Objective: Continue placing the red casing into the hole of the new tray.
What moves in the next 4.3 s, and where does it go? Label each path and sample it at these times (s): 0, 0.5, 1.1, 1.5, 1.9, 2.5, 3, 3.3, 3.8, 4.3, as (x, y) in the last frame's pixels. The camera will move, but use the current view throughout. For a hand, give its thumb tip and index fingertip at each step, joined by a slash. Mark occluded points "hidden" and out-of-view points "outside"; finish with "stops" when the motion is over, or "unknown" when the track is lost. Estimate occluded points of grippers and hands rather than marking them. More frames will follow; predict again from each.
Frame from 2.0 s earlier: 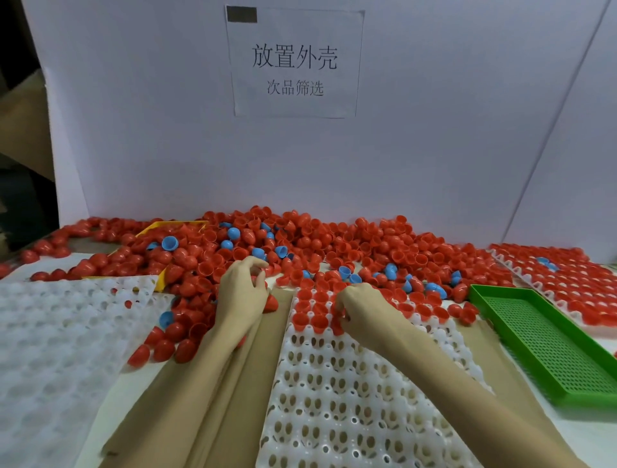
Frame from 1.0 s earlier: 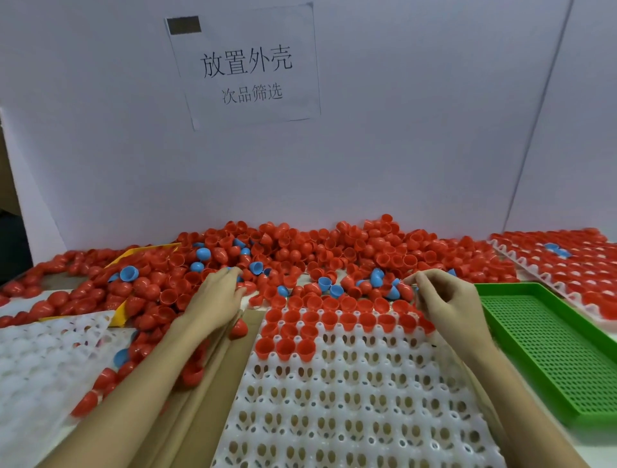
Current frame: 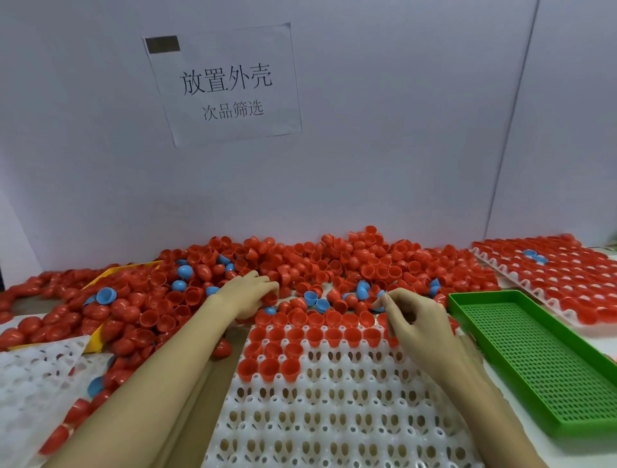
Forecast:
red plastic casing: hidden hidden hidden hidden hidden hidden hidden hidden (331, 274) (337, 347)
left hand: (262, 295)/(277, 289) (283, 295)/(283, 290) (337, 372)/(327, 343) (301, 345)/(299, 313) (232, 323)/(237, 307) (205, 319)/(207, 308) (304, 269)/(308, 261) (310, 277)/(321, 267) (323, 276)/(321, 265) (310, 347)/(307, 320)
right hand: (384, 298)/(374, 308) (383, 296)/(373, 307) (326, 351)/(325, 344) (344, 337)/(334, 335) (348, 330)/(339, 331) (361, 319)/(348, 316) (376, 312)/(361, 318) (371, 313)/(358, 319) (379, 303)/(369, 294) (343, 331)/(330, 315)

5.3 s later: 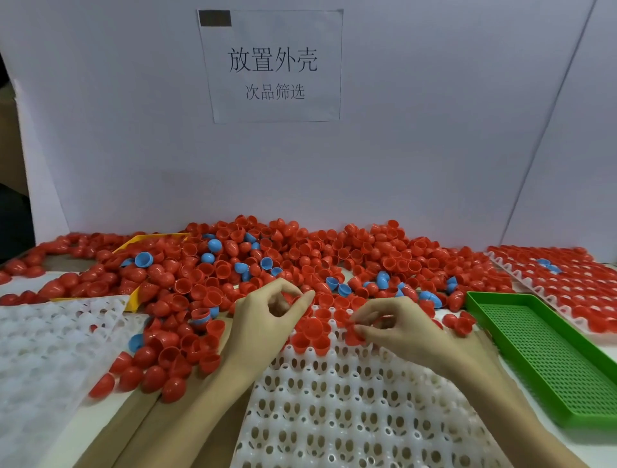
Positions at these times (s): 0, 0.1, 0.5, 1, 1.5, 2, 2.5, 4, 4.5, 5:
red plastic casing: (354, 335) (346, 341) (342, 346) stops
red plastic casing: (328, 312) (327, 312) (320, 312) (338, 320) (337, 327) (365, 345) stops
red plastic casing: hidden hidden hidden hidden hidden hidden hidden (334, 263) (334, 252) (403, 303)
blue plastic casing: (332, 284) (332, 284) (332, 284) (332, 284) (332, 284) (332, 284) (332, 284) (337, 279) (329, 267) (385, 369)
blue plastic casing: (344, 290) (344, 290) (344, 290) (344, 290) (344, 290) (344, 290) (344, 290) (341, 283) (328, 274) (390, 388)
left hand: (312, 295)/(304, 304) (313, 296)/(304, 304) (316, 301)/(307, 311) (331, 310)/(335, 309) (348, 334)/(343, 316) (311, 320)/(312, 307) (300, 310)/(296, 304) (334, 272)/(337, 257) (324, 259)/(325, 243) (374, 305)/(378, 288)
right hand: (355, 328)/(349, 322) (347, 333)/(340, 331) (333, 321)/(320, 308) (348, 321)/(336, 313) (344, 324)/(344, 317) (369, 333)/(359, 329) (404, 290)/(395, 303) (426, 286)/(416, 309) (427, 286)/(416, 308) (390, 308)/(383, 289)

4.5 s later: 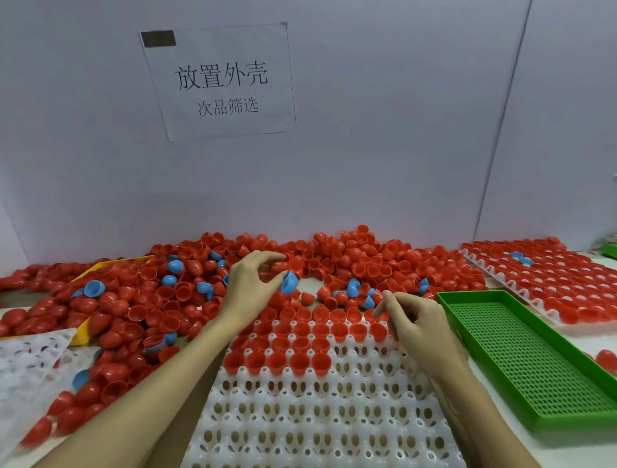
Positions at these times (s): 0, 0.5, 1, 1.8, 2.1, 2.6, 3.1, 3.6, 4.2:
red plastic casing: (293, 264) (355, 313) (351, 311) (352, 309) (354, 308) (347, 313) (351, 317) (340, 359) (342, 362)
blue plastic casing: (289, 280) (343, 385) (343, 385) (343, 385) (345, 403) (334, 358) (229, 280) stops
blue plastic casing: (287, 288) (347, 406) (347, 406) (347, 406) (350, 408) (337, 364) (237, 281) stops
left hand: (283, 272)/(283, 256) (327, 317)/(330, 299) (218, 294)/(222, 273) (290, 333)/(293, 329) (352, 406)/(355, 397) (340, 367)/(340, 357) (266, 325)/(271, 311) (258, 322)/(267, 308) (259, 325)/(267, 313)
right hand: (384, 292)/(374, 317) (342, 319)/(335, 299) (355, 305)/(357, 306) (355, 304)/(350, 318) (358, 301)/(353, 314) (352, 310)/(349, 315) (350, 314)/(349, 318) (341, 350)/(338, 345) (339, 354)/(335, 351)

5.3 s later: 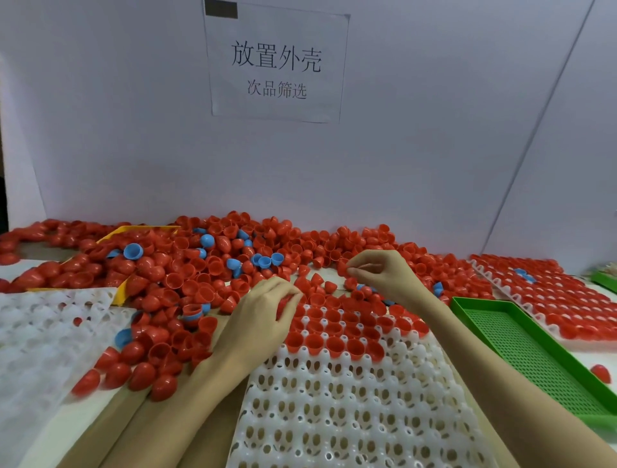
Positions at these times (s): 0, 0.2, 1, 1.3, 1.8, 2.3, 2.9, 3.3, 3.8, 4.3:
red plastic casing: hidden hidden hidden hidden hidden (360, 308) (350, 317) (355, 329) (396, 341) (392, 338)
left hand: (297, 295)/(302, 293) (339, 310)/(330, 281) (210, 269)/(192, 244) (237, 284)/(233, 272) (235, 282)/(216, 270) (338, 319)/(358, 294) (347, 326)/(344, 315) (350, 322)/(346, 307) (376, 380)/(381, 344) (373, 372)/(379, 340)
right hand: (349, 272)/(347, 270) (349, 293)/(343, 289) (384, 286)/(365, 287) (380, 291)/(363, 294) (378, 293)/(362, 297) (367, 321)/(359, 279) (361, 315)/(357, 303) (359, 328)/(359, 309) (392, 342)/(390, 340) (385, 334)/(385, 333)

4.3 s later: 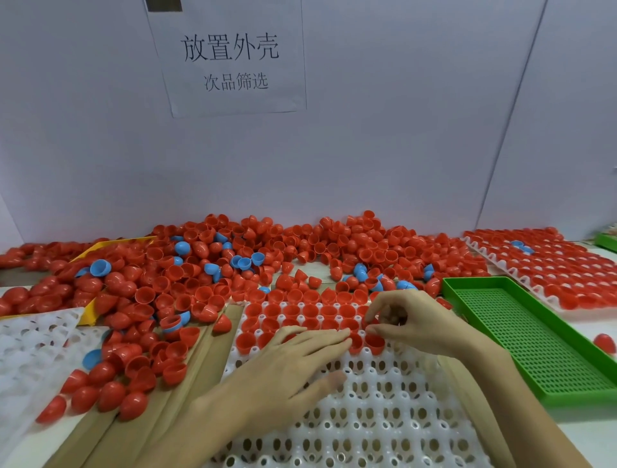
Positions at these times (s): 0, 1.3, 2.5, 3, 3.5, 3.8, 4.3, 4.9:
red plastic casing: (373, 330) (356, 324) stops
red plastic casing: hidden (352, 271) (391, 346) (369, 343) stops
red plastic casing: hidden hidden hidden hidden (356, 248) (349, 250) (379, 251) (365, 277)
left hand: (346, 370)/(357, 334) (312, 340)/(311, 345) stops
right hand: (367, 327)/(367, 325) (362, 264)/(366, 265) (392, 341)/(385, 334) (338, 264)/(331, 250) (359, 259)/(350, 246) (350, 261)/(352, 255) (381, 254)/(373, 257) (368, 284)/(368, 280)

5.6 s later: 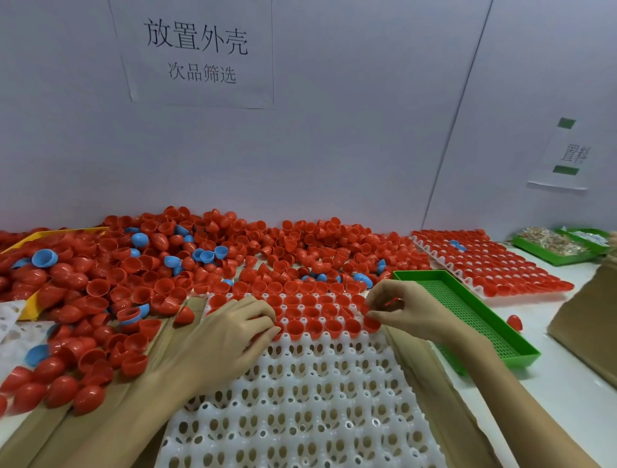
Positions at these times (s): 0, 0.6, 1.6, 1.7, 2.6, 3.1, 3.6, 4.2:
red plastic casing: (371, 323) (354, 321) stops
red plastic casing: hidden hidden (336, 253) (337, 246) (292, 286) (297, 279) (288, 307) (212, 308)
left hand: (277, 325)/(276, 333) (265, 298)/(258, 312) (227, 285)/(225, 284) (226, 286)/(226, 285) (287, 308)/(284, 288) (215, 277)/(208, 255) (289, 302)/(290, 301) (209, 307)/(217, 301)
right hand: (369, 315)/(367, 306) (360, 285)/(357, 299) (336, 263)/(332, 241) (332, 258)/(335, 237) (291, 297)/(284, 273) (303, 292)/(296, 272) (287, 321)/(283, 301) (326, 277)/(313, 275)

